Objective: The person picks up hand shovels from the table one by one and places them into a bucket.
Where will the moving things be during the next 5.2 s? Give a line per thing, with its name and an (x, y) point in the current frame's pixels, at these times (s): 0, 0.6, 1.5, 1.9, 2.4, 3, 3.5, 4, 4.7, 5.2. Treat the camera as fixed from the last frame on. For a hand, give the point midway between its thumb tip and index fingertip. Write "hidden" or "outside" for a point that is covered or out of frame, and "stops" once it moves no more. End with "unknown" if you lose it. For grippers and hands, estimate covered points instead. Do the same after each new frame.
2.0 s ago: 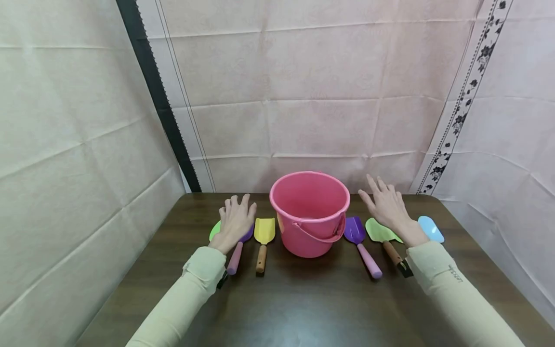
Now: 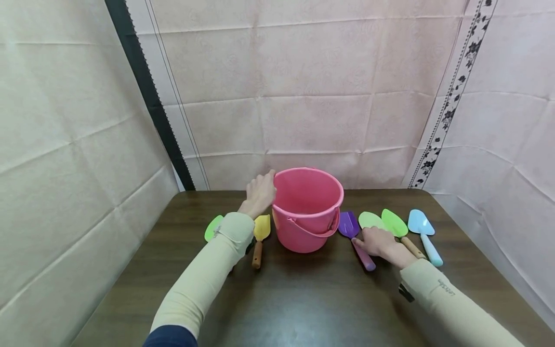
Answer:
purple shovel with lilac handle: (355, 239) (356, 240) (360, 234) (362, 229) (364, 226) (365, 221) (366, 216) (367, 211) (368, 203) (367, 195)
right hand: (358, 245) (354, 248) (360, 241) (361, 237) (363, 233) (365, 227) (369, 222) (370, 216) (371, 208) (370, 200)

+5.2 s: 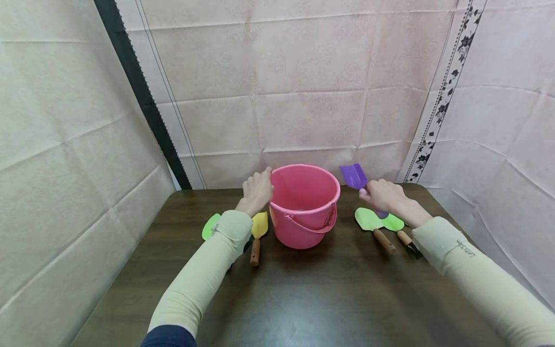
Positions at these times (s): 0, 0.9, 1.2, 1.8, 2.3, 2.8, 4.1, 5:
purple shovel with lilac handle: (363, 191) (359, 180) (352, 177) (335, 180) (324, 183) (315, 189) (304, 201) (305, 204)
right hand: (367, 196) (363, 186) (357, 182) (341, 184) (328, 189) (321, 190) (305, 199) (305, 201)

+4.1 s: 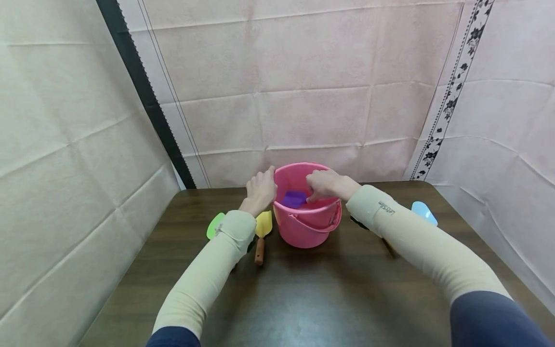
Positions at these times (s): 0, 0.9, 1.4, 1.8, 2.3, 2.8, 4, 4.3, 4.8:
purple shovel with lilac handle: (308, 200) (309, 204) (310, 204) (310, 206) (315, 206) (319, 206) stops
pale green shovel with wooden handle: (386, 242) (386, 242) (386, 242) (386, 242) (386, 242) (386, 242) (379, 228) (380, 228) (377, 226)
right hand: (309, 198) (309, 201) (309, 200) (311, 204) (311, 204) (316, 178) (380, 231) (379, 232) (374, 228)

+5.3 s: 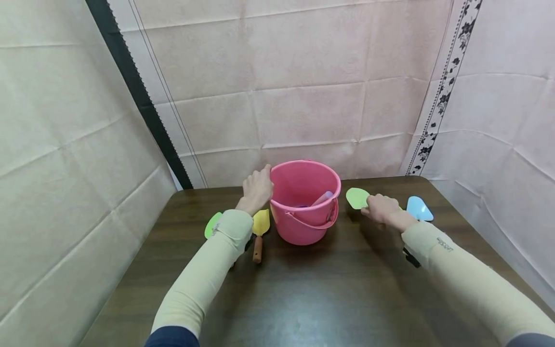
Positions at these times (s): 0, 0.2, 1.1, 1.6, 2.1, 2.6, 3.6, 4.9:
pale green shovel with wooden handle: (367, 207) (365, 202) (354, 179) (351, 168) (335, 167) (312, 182) (298, 200) hidden
right hand: (367, 211) (365, 206) (355, 186) (352, 175) (336, 173) (314, 184) (296, 200) (294, 200)

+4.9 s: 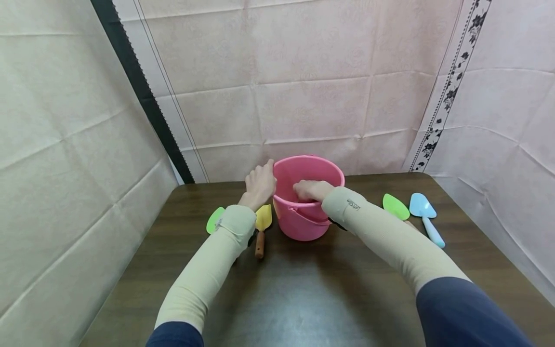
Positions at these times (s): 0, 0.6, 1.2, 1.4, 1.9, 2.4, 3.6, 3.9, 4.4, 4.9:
bright green pointed shovel with wooden handle: (404, 219) (404, 219) (404, 219) (404, 219) (403, 219) (400, 217) (370, 178) (359, 168) (337, 165) (319, 176)
right hand: (297, 197) (302, 188) (354, 167) (373, 185) (400, 220) (398, 221) (370, 180) (359, 171) (338, 167) (320, 177)

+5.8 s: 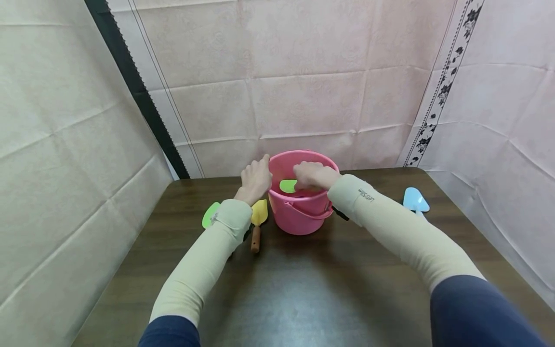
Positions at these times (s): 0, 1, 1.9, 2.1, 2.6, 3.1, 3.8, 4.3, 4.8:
right hand: (297, 187) (292, 196) (301, 183) (314, 168) (359, 161) (394, 177) (417, 200) (417, 216) (419, 219)

